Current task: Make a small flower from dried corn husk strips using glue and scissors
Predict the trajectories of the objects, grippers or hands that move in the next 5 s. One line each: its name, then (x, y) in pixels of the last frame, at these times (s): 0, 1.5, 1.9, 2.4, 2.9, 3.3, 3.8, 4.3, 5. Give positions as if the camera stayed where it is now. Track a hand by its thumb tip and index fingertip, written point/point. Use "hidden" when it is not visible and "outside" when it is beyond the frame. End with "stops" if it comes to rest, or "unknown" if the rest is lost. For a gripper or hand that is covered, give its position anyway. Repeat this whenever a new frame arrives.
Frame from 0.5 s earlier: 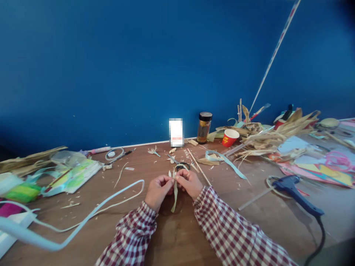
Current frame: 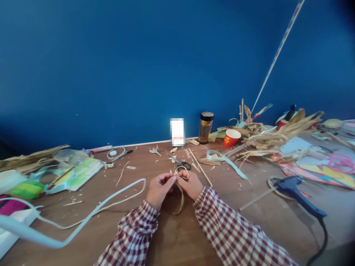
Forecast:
long pale corn husk strip: (176, 178) (173, 179) (174, 179) (175, 180) (171, 178) (170, 178) (163, 176) (159, 175) (152, 172)
thin corn husk sliver: hidden hidden hidden hidden hidden hidden hidden (173, 179) (168, 210)
left hand: (175, 177)/(175, 175) (173, 175)/(174, 175) (174, 176)/(175, 177) (175, 177)/(176, 177) (169, 172)/(169, 171) (167, 171)/(168, 171) (161, 169)/(161, 168) (154, 170)/(155, 169) (147, 168)/(148, 169)
right hand: (175, 177)/(177, 180) (175, 176)/(176, 180) (175, 178)/(177, 180) (177, 178)/(179, 181) (176, 179)/(177, 181) (176, 178)/(176, 181) (175, 179)/(176, 181) (174, 181)/(176, 183) (175, 217)/(176, 216)

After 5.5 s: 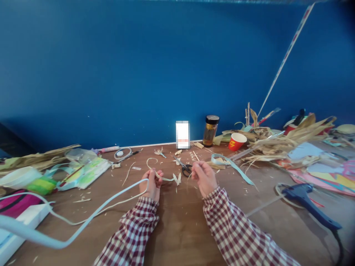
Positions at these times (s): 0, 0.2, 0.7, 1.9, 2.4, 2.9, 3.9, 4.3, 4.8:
long pale corn husk strip: (157, 175) (156, 175) (160, 177) (168, 170) (165, 172) (175, 167) (169, 170) (174, 166) (185, 170)
left hand: (155, 169)/(155, 170) (154, 169)/(155, 169) (159, 169)/(160, 168) (169, 172)/(168, 172) (166, 170)/(166, 169) (173, 174)/(177, 172) (172, 173)/(172, 173) (177, 177)/(176, 168) (178, 178)/(180, 176)
right hand: (195, 164)/(195, 165) (205, 160)/(210, 152) (176, 186)/(172, 178) (173, 187)/(175, 191) (172, 190)/(171, 187) (174, 186)/(176, 186) (174, 191)/(177, 191) (180, 178)/(177, 178) (183, 176)/(182, 177)

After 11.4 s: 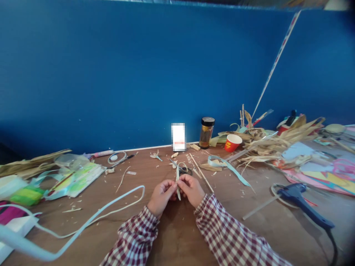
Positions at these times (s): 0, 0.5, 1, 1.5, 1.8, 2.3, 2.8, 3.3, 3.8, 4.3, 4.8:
long pale corn husk strip: (177, 174) (183, 171) (185, 169) (184, 171) (182, 172) (172, 174) (169, 176) (164, 175) (167, 186) (168, 186) (201, 167)
short thin corn husk sliver: hidden hidden (158, 170) (162, 177) stops
left hand: (178, 184)/(177, 189) (175, 183)/(174, 187) (160, 175)/(160, 176) (173, 182)/(173, 178) (180, 187)/(180, 188) (170, 181)/(170, 180) (173, 181)/(172, 181) (167, 177)/(167, 176) (168, 178)/(168, 181) (164, 176)/(165, 175) (161, 175)/(157, 168)
right hand: (177, 181)/(178, 184) (180, 177)/(181, 181) (181, 177)/(182, 179) (181, 178)/(181, 180) (180, 181)/(178, 182) (186, 173)/(182, 171) (176, 185)/(175, 186) (173, 196)/(173, 197) (169, 204)/(170, 202) (169, 210)/(168, 211) (190, 170)/(189, 166)

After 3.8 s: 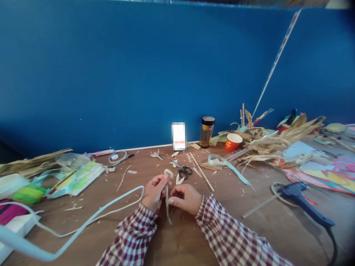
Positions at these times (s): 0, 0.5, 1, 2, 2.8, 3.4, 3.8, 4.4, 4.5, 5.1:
long pale corn husk strip: (167, 185) (169, 184) (201, 165) (187, 169) (188, 166) (188, 165) (186, 162) stops
left hand: (168, 176)/(168, 180) (164, 175)/(165, 174) (162, 174)/(157, 167) (179, 188)/(179, 178) (179, 184)/(184, 185) (180, 186)/(182, 190) (180, 189)/(178, 191) (180, 187)/(178, 192) (180, 188)/(177, 191) (180, 188)/(180, 192)
right hand: (169, 202)/(170, 200) (169, 208)/(168, 209) (190, 168)/(189, 164) (180, 178)/(178, 175) (179, 179)/(178, 174) stops

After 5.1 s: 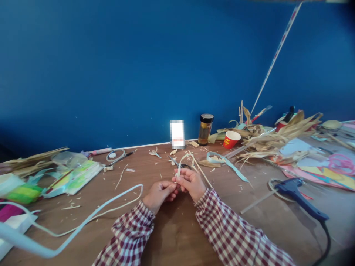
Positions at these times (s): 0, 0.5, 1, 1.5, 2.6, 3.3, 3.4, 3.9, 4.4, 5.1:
long pale corn husk strip: (183, 159) (184, 163) (185, 163) (184, 164) (187, 164) (187, 166) (187, 166) (181, 170) hidden hidden
left hand: (178, 185)/(178, 190) (180, 188)/(174, 189) (179, 186)/(178, 189) (180, 189)/(174, 190) (179, 185)/(177, 188) (176, 182)/(174, 183) (175, 181)/(174, 182) (166, 175)/(165, 174) (175, 183)/(176, 183) (169, 177)/(173, 175)
right hand: (176, 178)/(175, 172) (176, 178)/(176, 171) (178, 176)/(177, 170) (178, 176)/(177, 170) (181, 173)/(181, 167) (181, 172)/(184, 170) (181, 171)/(184, 170) (200, 159)/(199, 164) (177, 181)/(170, 174) (185, 171)/(181, 175)

